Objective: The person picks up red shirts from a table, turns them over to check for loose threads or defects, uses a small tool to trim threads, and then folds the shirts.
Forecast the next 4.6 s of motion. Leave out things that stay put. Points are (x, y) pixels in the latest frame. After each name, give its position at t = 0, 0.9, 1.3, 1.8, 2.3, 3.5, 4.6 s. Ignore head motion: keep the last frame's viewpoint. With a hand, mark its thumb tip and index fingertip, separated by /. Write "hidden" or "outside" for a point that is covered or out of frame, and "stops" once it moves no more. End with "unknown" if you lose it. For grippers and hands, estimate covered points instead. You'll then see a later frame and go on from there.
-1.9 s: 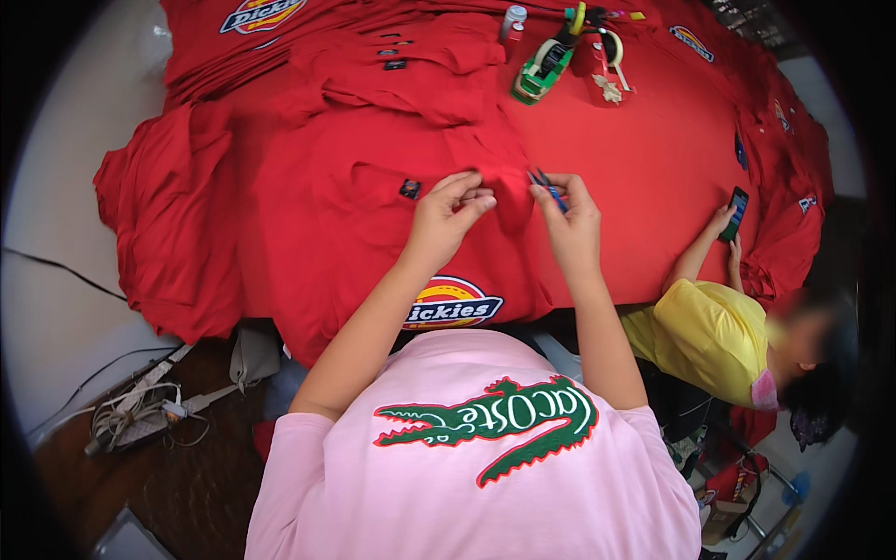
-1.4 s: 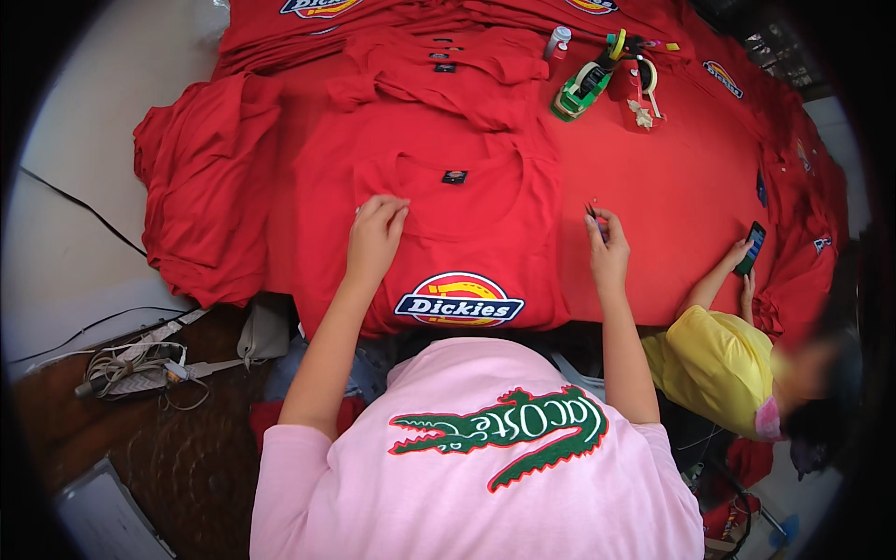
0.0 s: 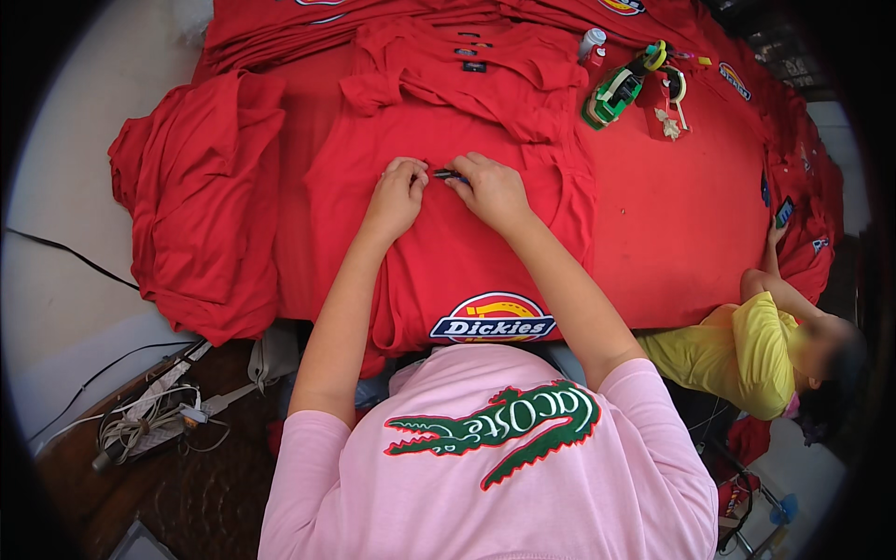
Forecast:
red Dickies sleeveless shirt: (476, 266) (489, 265) (492, 290) (486, 303) (488, 302) (496, 247) (461, 241)
blue thread snips: (449, 175) (607, 178) (640, 253) (617, 328) (607, 323) (706, 149) (612, 318)
left hand: (420, 175)/(419, 174) (391, 173)/(380, 153) (366, 255)/(367, 243) (368, 358)/(362, 344) (365, 360)/(346, 349) (242, 172)/(230, 158) (350, 354)/(347, 347)
right hand: (452, 181)/(458, 171) (585, 178)/(590, 171) (610, 254)/(615, 244) (598, 327)/(602, 312) (599, 325)/(606, 314) (672, 148)/(672, 124) (595, 320)/(600, 325)

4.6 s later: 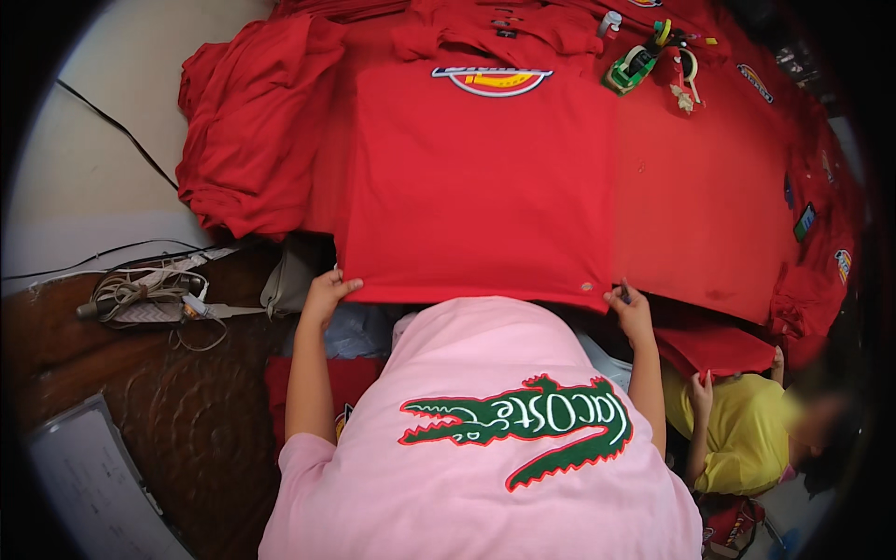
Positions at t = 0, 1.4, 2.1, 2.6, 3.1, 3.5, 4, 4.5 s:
blue thread snips: (624, 293) (628, 216) (635, 138) (651, 160) (654, 179) stops
left hand: (359, 281)/(358, 277) (351, 188)/(358, 188) (366, 91)/(384, 94) (409, 49)/(417, 56) (374, 144)/(381, 139) (361, 192)/(358, 186) (354, 187)/(354, 187) (369, 197)/(365, 191)
right hand: (607, 294)/(612, 301) (610, 211)/(615, 212) (617, 133)/(618, 141) (636, 160)/(646, 159) (697, 131)/(704, 134) (697, 113)/(699, 115) (698, 118)/(707, 115) (705, 127)/(714, 124)

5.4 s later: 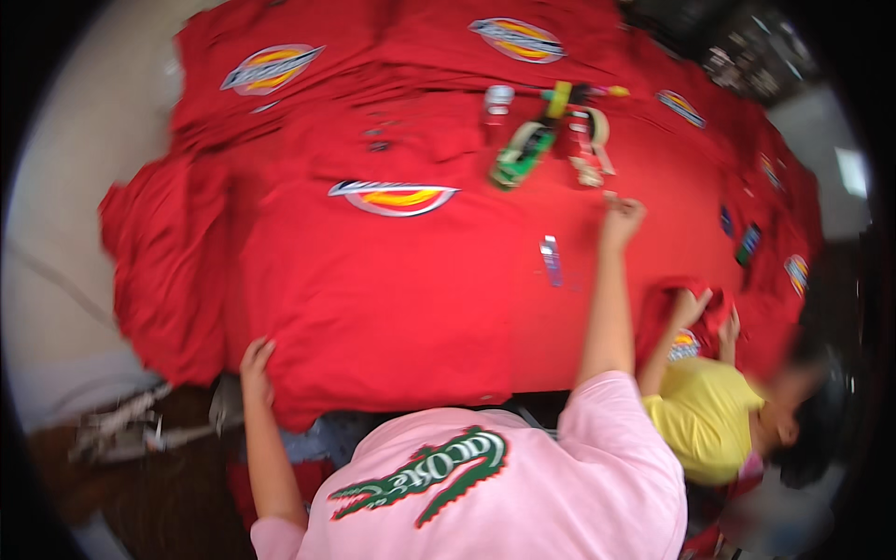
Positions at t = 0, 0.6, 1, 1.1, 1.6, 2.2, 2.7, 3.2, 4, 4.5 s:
red Dickies sleeveless shirt: (389, 297) (405, 311) (368, 310) (370, 313) (370, 297) (370, 297) (370, 304) (354, 310) (377, 303) (389, 309)
small piece of masking tape: (610, 196) (289, 287) (266, 276) stops
left hand: (270, 345)/(267, 337) (284, 301)/(289, 312) (287, 303)/(289, 321) (289, 304)/(291, 321) (276, 333)/(268, 324) (312, 298)/(283, 261) (281, 340)/(277, 342) (278, 351)/(279, 354) (267, 311)/(271, 302) (261, 247)/(269, 250)
right hand: (613, 196)/(625, 200) (309, 275)/(297, 270) (297, 269)/(285, 266) (296, 271)/(284, 265) (406, 234)/(421, 214) (422, 331)/(436, 294) (286, 204)/(293, 182) (275, 197)/(282, 180) (489, 273)/(500, 260) (523, 238)/(529, 237)

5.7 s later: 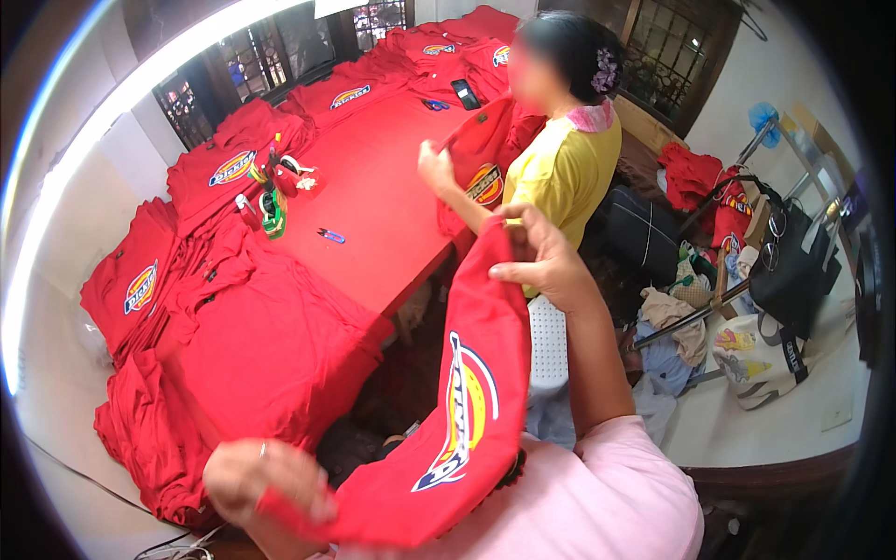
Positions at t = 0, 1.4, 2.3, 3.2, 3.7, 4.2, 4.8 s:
red Dickies sleeveless shirt: (462, 434) (433, 442) (387, 411) (447, 306) (431, 339) (452, 334) (454, 327)
small piece of masking tape: hidden hidden hidden (412, 270) (402, 299) (452, 281) (460, 300)
white plastic stool: (547, 343) (546, 346) (451, 348) (457, 318) stops
left hand: (271, 518)/(292, 522) (404, 457)/(406, 459) (365, 421)/(359, 420) (402, 263)/(407, 264) (402, 282)/(405, 282) (438, 292)/(439, 279) (355, 455)/(358, 448)
right hand: (492, 273)/(490, 223) (552, 385)/(538, 386) (445, 390)/(438, 392) (497, 311)/(501, 295) (478, 348)/(477, 336) (495, 330)/(498, 315) (414, 361)/(407, 355)

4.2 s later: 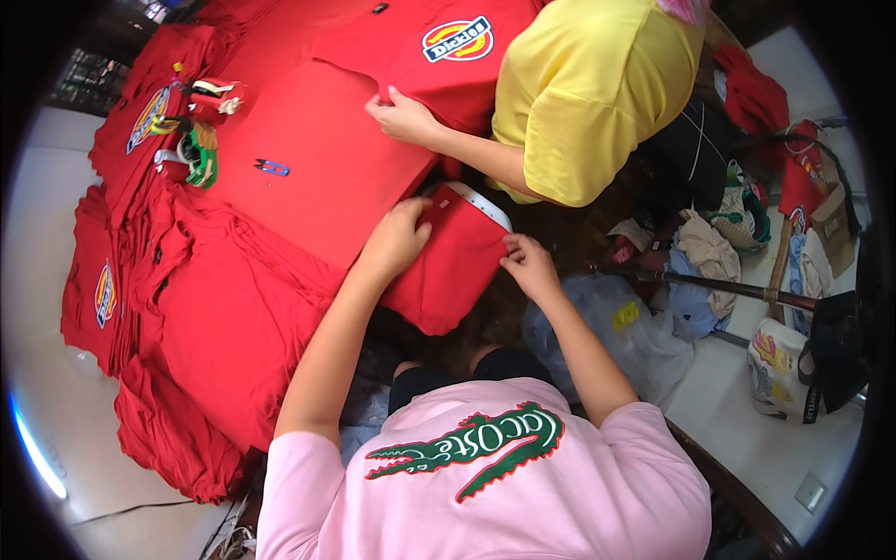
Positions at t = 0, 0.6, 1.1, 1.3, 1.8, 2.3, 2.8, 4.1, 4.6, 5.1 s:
red Dickies sleeveless shirt: (448, 263) (450, 252) (445, 266) (447, 283) (623, 345) (712, 200) (706, 112) (737, 45) (733, 17) (734, 10)
small piece of masking tape: (444, 204) (454, 231) (463, 254) (467, 263) hidden hidden hidden outside outside outside
left hand: (422, 228)/(424, 206) (350, 414)/(353, 404) (356, 411)/(361, 403) (421, 390)/(418, 363) (636, 310)/(628, 299) (755, 179)/(755, 188) (743, 82)/(747, 87) outside outside unknown
right hand: (502, 263)/(506, 241) (404, 295)/(396, 285) (439, 273)/(438, 271) (465, 324)/(462, 317) (657, 332)/(681, 314) (685, 215)/(666, 207) (682, 114)/(665, 111) (787, 84)/(785, 80) (789, 71)/(788, 65) (752, 11)/(753, 11)

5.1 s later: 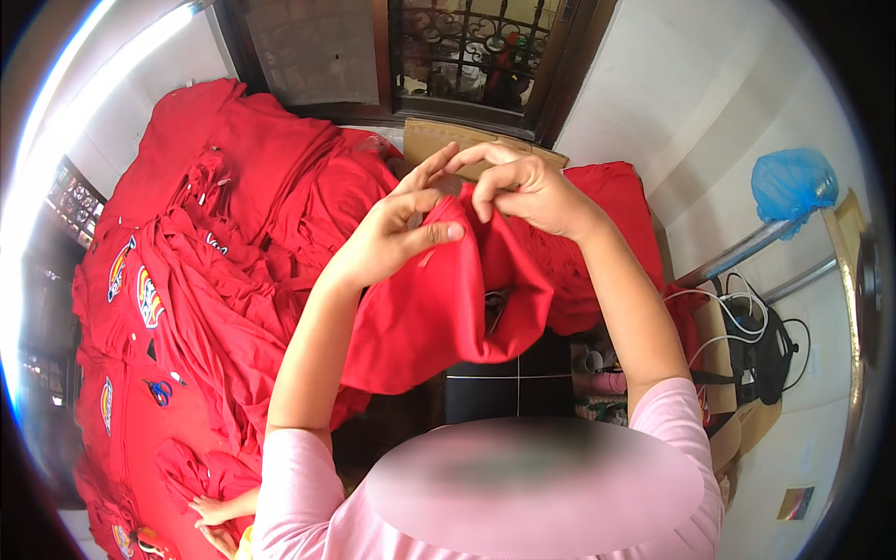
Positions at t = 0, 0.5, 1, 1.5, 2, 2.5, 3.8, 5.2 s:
red Dickies sleeveless shirt: (441, 301) (401, 240) (308, 268) (337, 205) (337, 205) (337, 205) hidden hidden
small piece of masking tape: (355, 260) (376, 238) (232, 238) (331, 154) (331, 154) hidden hidden hidden
left hand: (462, 237)/(461, 224) (384, 189)/(388, 188) (226, 209)/(230, 185) (335, 179)/(305, 157) (406, 314)/(380, 303) (424, 523)/(429, 522) outside outside
right hand: (499, 205)/(499, 214) (509, 226)/(502, 223) (383, 268)/(379, 241) (416, 191)/(427, 182) (436, 302)/(383, 350) unknown

